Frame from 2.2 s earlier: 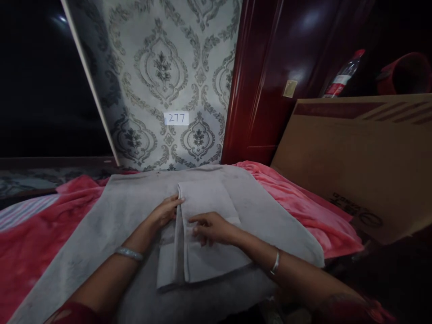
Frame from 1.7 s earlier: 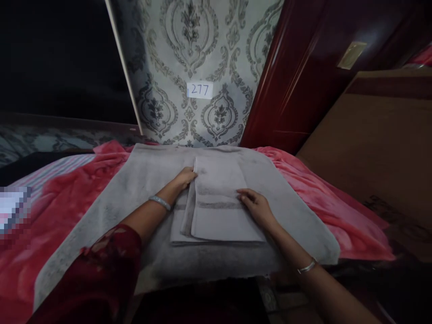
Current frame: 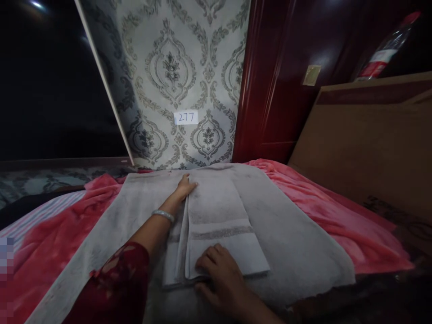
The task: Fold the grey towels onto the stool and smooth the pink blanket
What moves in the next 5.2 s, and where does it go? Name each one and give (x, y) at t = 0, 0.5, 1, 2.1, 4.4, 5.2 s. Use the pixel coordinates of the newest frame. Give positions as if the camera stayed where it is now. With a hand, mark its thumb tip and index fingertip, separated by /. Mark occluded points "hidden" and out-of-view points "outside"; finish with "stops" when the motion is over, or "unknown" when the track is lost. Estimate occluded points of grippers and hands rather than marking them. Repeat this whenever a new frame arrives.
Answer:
small grey striped towel: (215, 221) (215, 219) (213, 220) (216, 222) (195, 244) (192, 218)
left hand: (199, 183)/(194, 173) (192, 185)/(195, 180) (189, 184)/(191, 183) (203, 183)/(198, 183) (152, 216)/(150, 215) (154, 196)/(148, 181)
right hand: (199, 286)/(196, 270) (204, 262)/(197, 243) (191, 263)/(183, 233) (204, 274)/(194, 238) (249, 217)/(248, 209) (243, 197)/(243, 180)

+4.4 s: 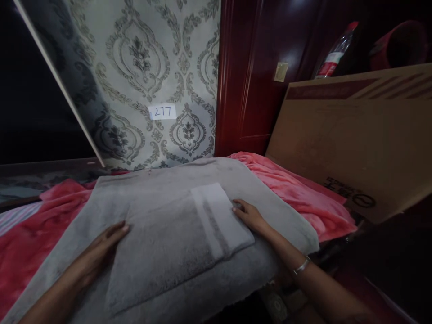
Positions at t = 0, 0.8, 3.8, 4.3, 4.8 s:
small grey striped towel: (181, 243) (175, 217) (177, 227) (178, 228) (182, 237)
left hand: (131, 222)/(128, 221) (130, 200)/(123, 184) unknown
right hand: (232, 208)/(231, 201) (225, 190)/(224, 174) (217, 185)/(217, 184) (216, 186)/(216, 185) (217, 187)/(218, 187)

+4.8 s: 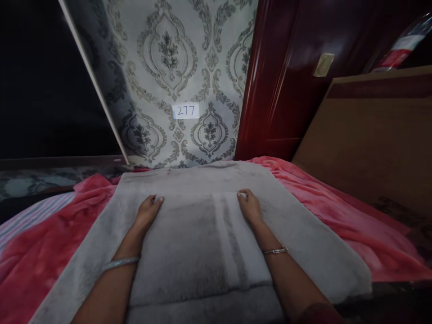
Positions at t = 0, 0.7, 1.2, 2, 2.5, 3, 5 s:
small grey striped towel: (199, 243) (204, 240) (201, 231) (214, 246) (213, 230) (205, 247) (202, 281)
left hand: (163, 197)/(158, 195) (160, 214)/(153, 204) (150, 218)/(148, 194) (172, 262)/(156, 237) (158, 223)/(156, 197) unknown
right hand: (239, 194)/(239, 193) (251, 211)/(253, 204) (245, 195)/(240, 179) (244, 201)/(243, 190) (256, 193)/(249, 182) (269, 264)/(252, 247) (231, 228)/(226, 228)

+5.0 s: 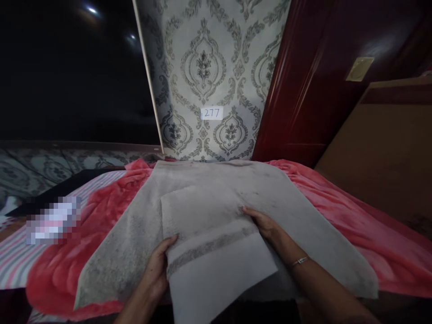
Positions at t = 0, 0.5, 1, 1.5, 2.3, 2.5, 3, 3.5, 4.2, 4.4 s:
small grey striped towel: (211, 241) (208, 238) (222, 215) (222, 216) (216, 219) (207, 225) (184, 232) (184, 236) (193, 214) (202, 220)
left hand: (181, 238)/(184, 237) (173, 228)/(171, 217) (196, 202)/(196, 196) (198, 217)/(196, 201) (208, 241)/(204, 229) (191, 242)/(183, 228) (151, 245)/(145, 233) (144, 244)/(137, 232) (149, 211)/(145, 199) (169, 212)/(167, 200)
right hand: (238, 210)/(234, 210) (244, 217)/(236, 205) (248, 212)/(243, 202) (249, 228)/(245, 211) (241, 234)/(237, 223) (245, 238)/(244, 220) (227, 193)/(228, 189) (212, 194)/(217, 197) (238, 190)/(234, 180) (242, 205)/(240, 197)

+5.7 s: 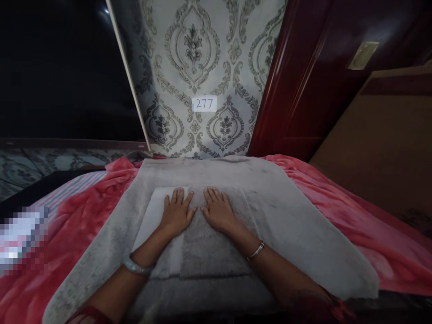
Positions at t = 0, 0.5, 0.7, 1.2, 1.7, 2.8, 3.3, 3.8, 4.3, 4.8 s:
left hand: (194, 209)/(191, 194) (194, 208)/(191, 194) (191, 205)/(188, 192) (181, 203)/(178, 192) (184, 202)/(180, 190) (174, 232)/(173, 214) (180, 200)/(178, 188) (183, 201)/(181, 190) unknown
right hand: (202, 209)/(204, 193) (229, 210)/(233, 195) (229, 205)/(232, 191) (197, 200)/(200, 189) (240, 201)/(242, 190) (242, 230)/(240, 212) (187, 200)/(191, 187) (229, 193)/(234, 185) (183, 255)/(189, 223) (256, 256)/(257, 229)

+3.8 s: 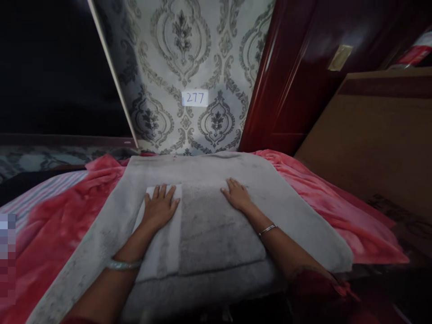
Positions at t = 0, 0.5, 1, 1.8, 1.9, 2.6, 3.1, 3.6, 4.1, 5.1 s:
right hand: (222, 188)/(226, 180) (179, 253)/(184, 220) (250, 246)/(251, 221) (213, 271)/(209, 238) (223, 269)/(219, 237) (191, 209)/(195, 192) (215, 191)/(218, 178) (192, 191)/(197, 184) (228, 189)/(231, 179) (227, 189)/(229, 189)

